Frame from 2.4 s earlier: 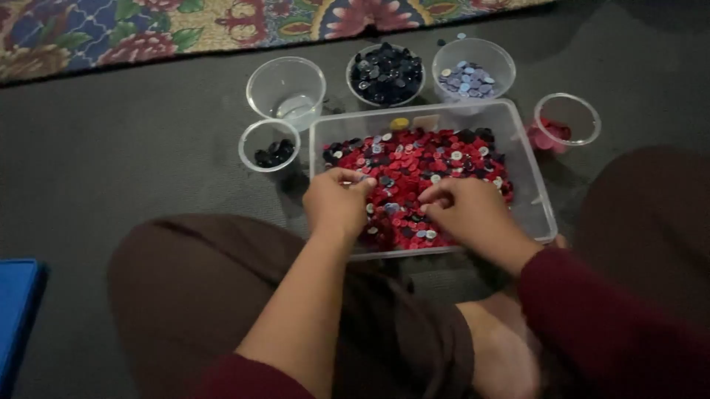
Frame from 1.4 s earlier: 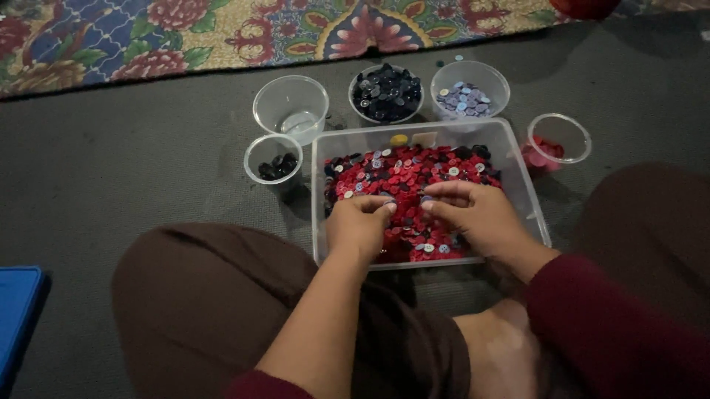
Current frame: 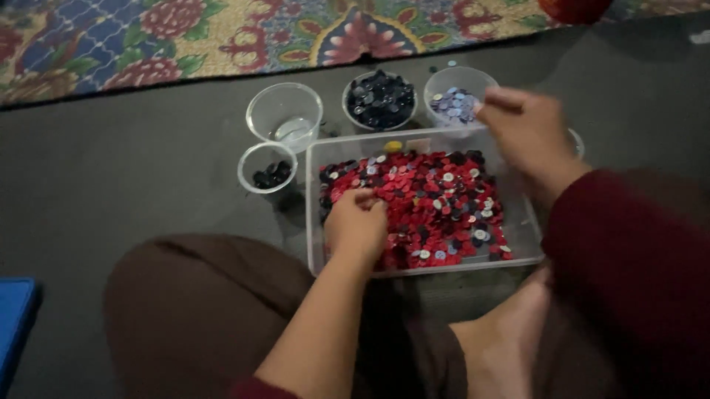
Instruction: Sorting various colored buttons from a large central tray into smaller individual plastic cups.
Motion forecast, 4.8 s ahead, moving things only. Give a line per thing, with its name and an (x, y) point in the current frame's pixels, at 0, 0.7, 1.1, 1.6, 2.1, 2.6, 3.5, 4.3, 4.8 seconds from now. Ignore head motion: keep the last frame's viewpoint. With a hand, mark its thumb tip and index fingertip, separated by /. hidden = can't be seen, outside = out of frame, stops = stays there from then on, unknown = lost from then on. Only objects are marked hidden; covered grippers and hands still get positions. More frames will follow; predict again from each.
small lavender button: hidden hidden hidden (384, 224) (405, 212) (445, 105) hidden hidden hidden
small lavender button: hidden (440, 259) (440, 259) (440, 259) (449, 257) (458, 215) (478, 115) hidden hidden
left hand: (380, 206)/(371, 197) (375, 241)/(381, 237) (377, 238)/(381, 231) (380, 228)/(383, 224) (404, 218)/(402, 218) (457, 117)/(443, 109) (405, 262)/(406, 248) (396, 240)/(397, 247) (386, 228)/(383, 224)
right hand: (473, 114)/(482, 102) (471, 261)/(468, 252) (459, 255)/(457, 257) (459, 253)/(454, 246) (456, 269)/(455, 256) (461, 245)/(463, 246) (477, 119)/(483, 100) (448, 251)/(450, 249) (448, 260)/(447, 252)

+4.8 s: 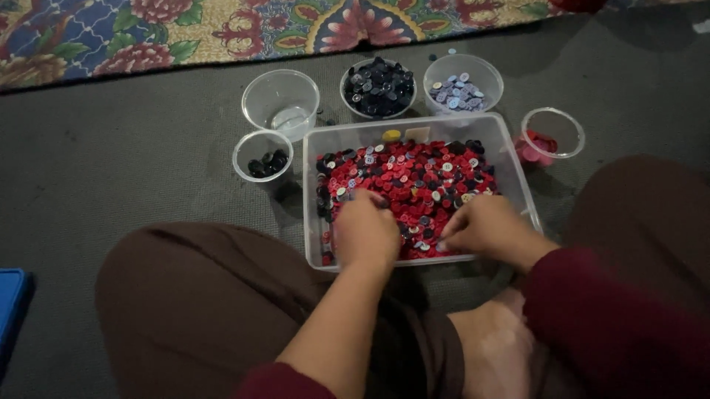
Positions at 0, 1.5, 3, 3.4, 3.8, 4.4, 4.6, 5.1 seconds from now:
small lavender button: (442, 246) (464, 185) (475, 99) hidden hidden hidden hidden hidden
left hand: (383, 213)/(380, 210) (409, 214)/(407, 221) (414, 206)/(417, 195) (403, 218)/(399, 197) (386, 220)/(370, 220) (397, 219)/(407, 205) (389, 225)/(397, 195) (380, 203)/(376, 194)
right hand: (445, 245)/(444, 238) (469, 188)/(463, 177) (478, 108)/(476, 105) (472, 201)/(461, 195) (455, 180)/(451, 163) (442, 212)/(436, 208) (435, 197)/(421, 181) (415, 198)/(411, 188)

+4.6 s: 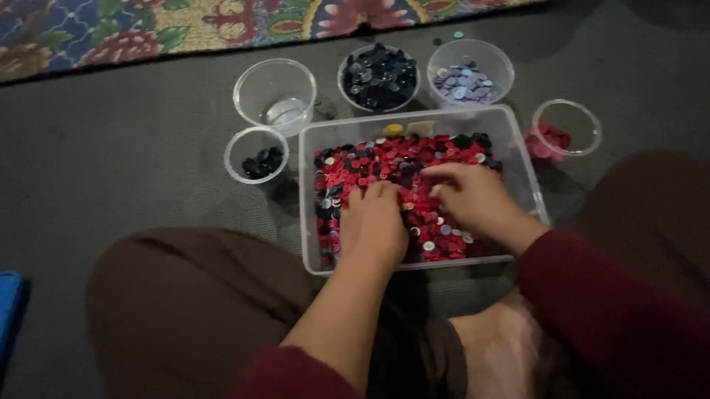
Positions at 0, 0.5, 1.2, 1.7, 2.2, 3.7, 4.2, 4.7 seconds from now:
small lavender button: hidden (411, 190) (465, 85) hidden hidden hidden hidden hidden
small pale blue button: hidden hidden hidden hidden hidden hidden (409, 164) (439, 156)
left hand: (389, 224)/(397, 191) (379, 201)/(375, 191) (439, 236)/(435, 242) (379, 191)/(380, 193) (381, 198)/(381, 198) (369, 211)/(364, 216) (381, 224)/(367, 227) (392, 195)/(389, 200)
right hand: (438, 194)/(423, 177) (416, 194)/(413, 183) (470, 92)/(465, 78) (444, 194)/(440, 184) (437, 197)/(435, 188) (427, 187)/(428, 197) (419, 168)/(417, 161) (430, 171)/(440, 163)

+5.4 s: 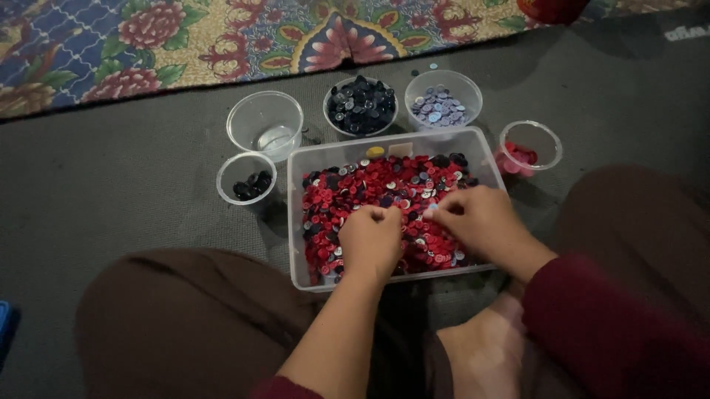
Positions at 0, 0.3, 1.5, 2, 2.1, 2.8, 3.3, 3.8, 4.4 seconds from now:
small pale blue button: (433, 207) (440, 187) hidden hidden hidden hidden hidden hidden hidden
handful of mixed buttons: hidden hidden hidden (396, 216) (400, 192) hidden hidden hidden hidden
small lavender button: hidden hidden hidden hidden hidden hidden hidden (443, 181) (443, 196)
left hand: (393, 221)/(397, 231) (392, 222)/(395, 231) (374, 242)/(340, 216) (407, 210)/(391, 203) (371, 186)/(342, 170) (357, 223)/(361, 218) (366, 198)/(369, 192) (365, 196)/(367, 195) (364, 209)/(363, 211)
right hand: (434, 217)/(436, 220) (437, 195)/(439, 208) (441, 250)/(456, 238) (415, 202)/(414, 208) (439, 175)/(439, 183) (428, 204)/(423, 195) (452, 198)/(447, 190) (444, 192)/(447, 186) (439, 202)/(444, 196)

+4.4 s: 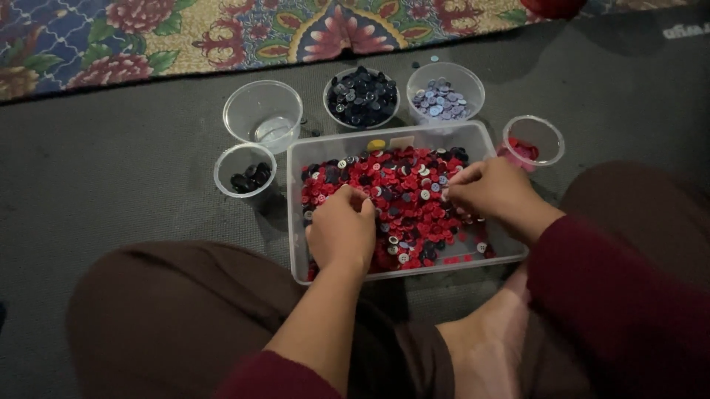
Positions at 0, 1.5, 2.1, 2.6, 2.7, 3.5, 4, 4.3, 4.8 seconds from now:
small lavender button: (446, 193) (453, 104) hidden hidden hidden hidden hidden hidden hidden
small lavender button: hidden hidden hidden hidden hidden (387, 237) (446, 113) hidden hidden
left hand: (367, 206)/(366, 208) (415, 175)/(412, 179) (435, 101)/(424, 96) (367, 240)/(362, 236) (361, 232)/(348, 233) (348, 228)/(360, 220) (334, 211)/(327, 206) (333, 205)/(335, 209) (339, 215)/(343, 215)
right hand: (442, 199)/(446, 193) (459, 109)/(455, 108) (437, 197)/(447, 201) (415, 236)/(421, 228) (431, 224)/(446, 235) (392, 239)/(390, 235) (452, 118)/(452, 105) (454, 155)/(457, 141) (409, 236)/(400, 226)

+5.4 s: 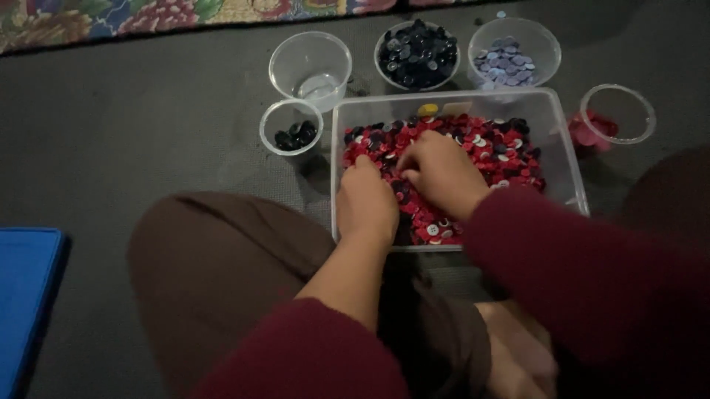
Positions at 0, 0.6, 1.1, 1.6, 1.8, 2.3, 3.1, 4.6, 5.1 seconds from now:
small lavender button: hidden hidden hidden hidden hidden hidden (407, 150) (396, 162) (479, 108)
left hand: (375, 182)/(372, 177) (423, 182)/(422, 173) (428, 187)/(412, 173) (418, 180)/(412, 184) (486, 86)/(470, 83) (423, 228)/(376, 187) (404, 183)/(400, 170) (389, 177)/(387, 172) (407, 190)/(405, 188)
right hand: (406, 177)/(403, 171) (470, 164)/(473, 157) (477, 184)/(474, 171) (539, 75)/(544, 62) (515, 161)/(510, 146) (483, 229)/(491, 219) (493, 186)/(489, 163) (404, 168)/(402, 155) (485, 119)/(480, 119)

